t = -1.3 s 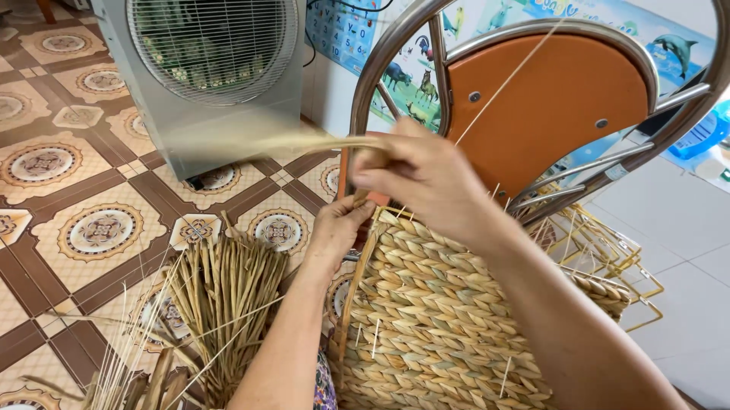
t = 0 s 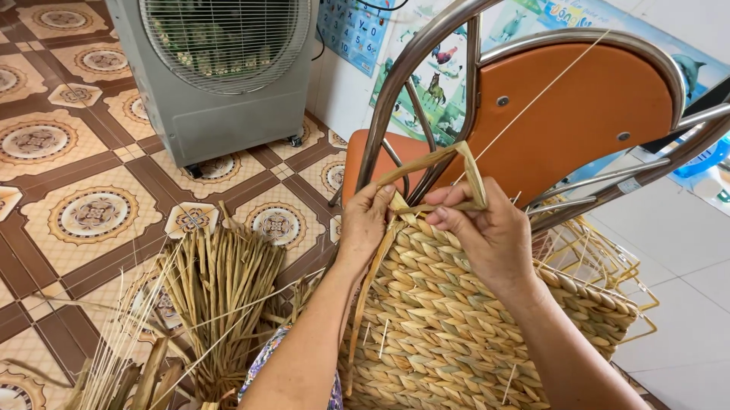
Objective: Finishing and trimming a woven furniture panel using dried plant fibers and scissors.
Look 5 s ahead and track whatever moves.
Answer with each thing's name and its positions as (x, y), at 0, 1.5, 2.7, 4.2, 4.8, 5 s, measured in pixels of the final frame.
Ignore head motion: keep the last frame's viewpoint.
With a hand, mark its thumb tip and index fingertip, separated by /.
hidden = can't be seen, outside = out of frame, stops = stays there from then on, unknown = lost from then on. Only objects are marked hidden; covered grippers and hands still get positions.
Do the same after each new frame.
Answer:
dried flat fiber strand: (439, 157) (346, 210) (383, 207) (387, 217) (399, 207) (402, 207)
left hand: (392, 187)/(400, 195) (378, 190)/(379, 194) (385, 204)/(395, 191) (388, 213)/(387, 208) (398, 211)/(406, 206) (405, 209)/(408, 195)
right hand: (446, 209)/(450, 203) (435, 211)/(422, 209) (422, 228)/(405, 224) (447, 213)/(446, 221) (421, 206)/(405, 199) (431, 211)/(420, 210)

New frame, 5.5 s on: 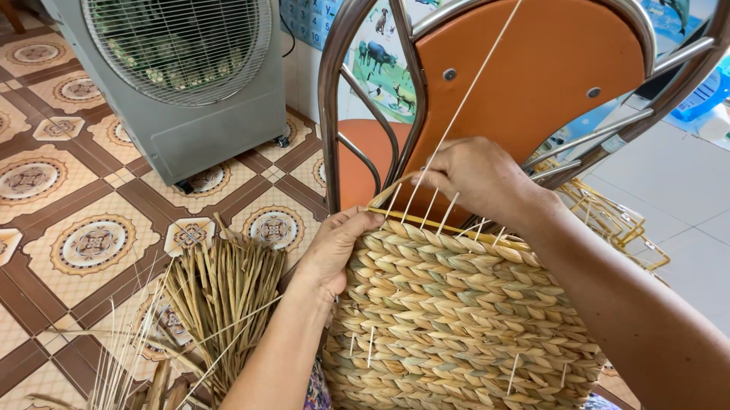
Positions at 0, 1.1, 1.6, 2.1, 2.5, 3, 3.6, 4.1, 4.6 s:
woven fiber panel: (456, 325) (446, 325) (450, 324) (457, 325) (467, 321) (470, 325) stops
dried flat fiber strand: (391, 189) (370, 177) (369, 177) (364, 175) (366, 209) (423, 157) (445, 245) (388, 264) (387, 249)
left hand: (379, 217)/(378, 220) (383, 222)/(373, 207) (380, 226)/(338, 181) (384, 222)/(372, 220) (343, 206)/(343, 214) (367, 215)/(380, 207) (368, 213)/(382, 225) (384, 231)/(392, 223) (382, 230)/(384, 230)
right hand: (415, 183)/(433, 182) (384, 204)/(380, 200) (389, 203)/(389, 210) (379, 205)/(382, 215) (436, 193)/(434, 165) (384, 174)/(373, 187) (454, 260)/(425, 266) (404, 279)/(397, 271) (403, 239)/(412, 231)

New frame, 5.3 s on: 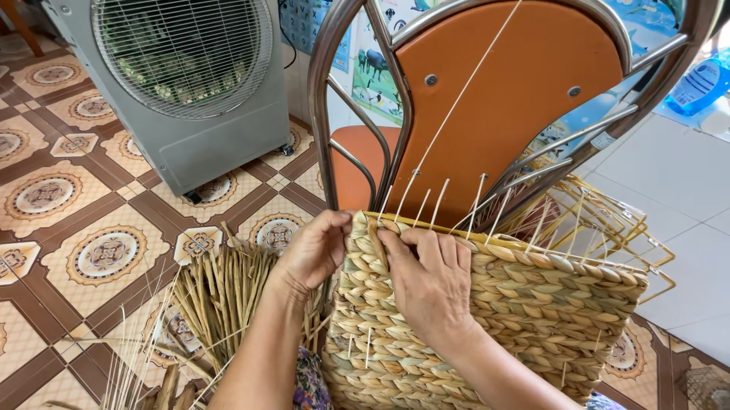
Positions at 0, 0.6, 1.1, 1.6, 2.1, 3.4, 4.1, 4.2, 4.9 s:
woven fiber panel: (468, 325) (462, 323) (458, 325) (465, 326) (472, 328) (468, 332) (463, 332) (460, 333) (461, 340)
left hand: (344, 210)/(361, 212) (343, 205)/(349, 209) (376, 230)/(384, 226) (389, 229)/(404, 227) (379, 220)/(391, 220) (372, 247)/(382, 238) (382, 238)/(378, 233) (381, 236)/(377, 232) (374, 243)/(368, 241)
right hand: (390, 254)/(388, 234) (477, 191)/(479, 186) (437, 227)/(428, 217) (440, 230)/(430, 217) (436, 236)/(429, 218) (429, 253)/(429, 195) (453, 263)/(479, 218) (438, 257)/(461, 213) (581, 316)/(574, 311)

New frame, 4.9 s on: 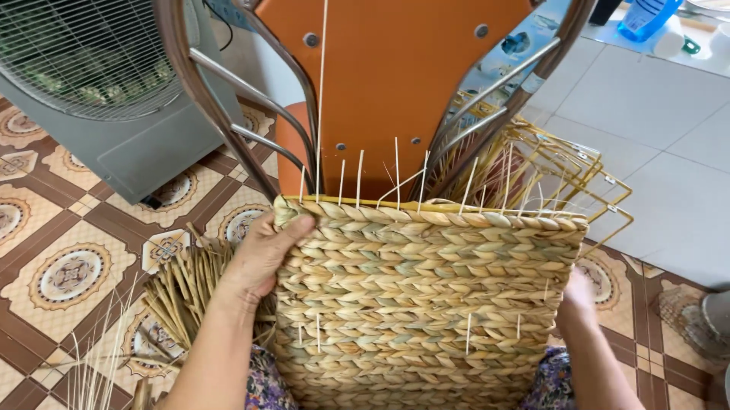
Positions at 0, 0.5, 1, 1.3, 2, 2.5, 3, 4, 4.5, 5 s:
woven fiber panel: (420, 307) (413, 284) (416, 276) (412, 291) (400, 301) (397, 307) (402, 312) (406, 311) stops
black-handled scissors: hidden hidden hidden hidden hidden (569, 259) (611, 260) (591, 257) (587, 260) (510, 293)
left hand: (314, 224)/(313, 222) (273, 207)/(290, 210) (276, 200)/(298, 208) (275, 203)/(294, 212) (276, 197)/(280, 185) (291, 199)/(290, 196) (295, 166)/(288, 168) (289, 153)/(282, 158) (306, 165)/(302, 169) (372, 201)/(367, 196)
right hand: (555, 256)/(549, 252) (427, 264)/(425, 260) (393, 293)/(392, 288) (404, 339)/(402, 332) (423, 328)/(421, 322) (585, 274)/(580, 257) (595, 302)/(605, 291) (581, 300)/(589, 288) (579, 300)/(586, 286) (507, 328)/(503, 299)

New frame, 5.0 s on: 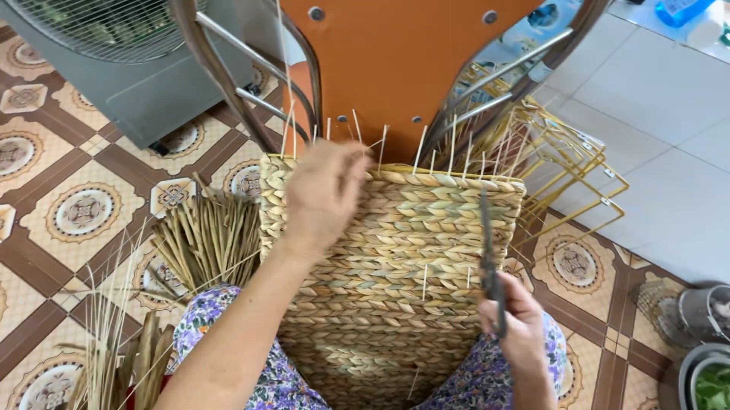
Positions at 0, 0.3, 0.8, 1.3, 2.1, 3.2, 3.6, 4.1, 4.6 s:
woven fiber panel: (388, 273) (377, 281) (379, 279) (380, 278) (379, 276) (374, 261) stops
black-handled scissors: (490, 271) (483, 278) (481, 279) (487, 278) (506, 279) stops
left hand: (364, 162)/(360, 158) (436, 172)/(422, 180) (453, 151)/(445, 157) (444, 124)/(437, 129) (469, 176)/(450, 170) (489, 164)/(476, 165) (486, 151)/(483, 155) (470, 161)/(455, 150) (464, 156)/(462, 162)
right hand: (483, 303)/(483, 276) (474, 309)/(473, 287) (473, 309)/(472, 286) (477, 309)/(476, 288) (492, 307)/(490, 285) stops

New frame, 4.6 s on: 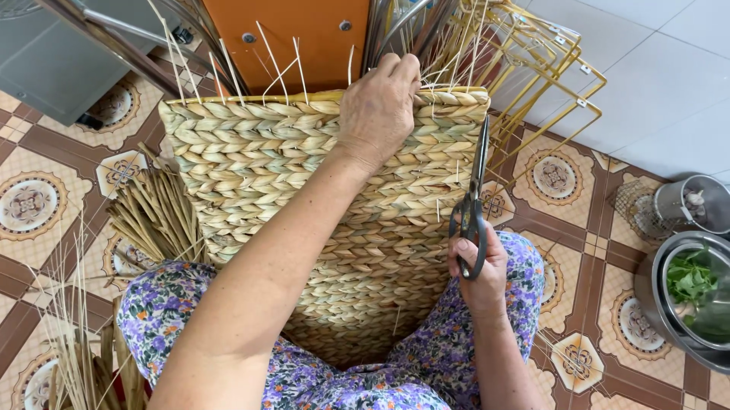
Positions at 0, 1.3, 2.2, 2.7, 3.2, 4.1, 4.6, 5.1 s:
woven fiber panel: (331, 216) (325, 210) (327, 201) (327, 201) (327, 201) (327, 201) (338, 231) (339, 231)
black-handled scissors: (473, 205) (455, 218) (467, 289) (488, 321) (484, 329) (489, 288) (500, 211) (496, 198)
left hand: (412, 78)/(411, 85) (435, 62)/(430, 49) (406, 323)/(391, 322) (408, 308)/(403, 311) (413, 307)/(413, 315) (392, 302)/(389, 293) (456, 102)/(443, 99) (468, 71)/(459, 70)
right hand: (461, 241)/(460, 220) (449, 251)/(447, 227) (489, 316)/(470, 306) (505, 346)/(491, 328) (484, 345)/(504, 348) (497, 311)/(499, 295) (491, 226)/(495, 216) (482, 209)/(478, 204)

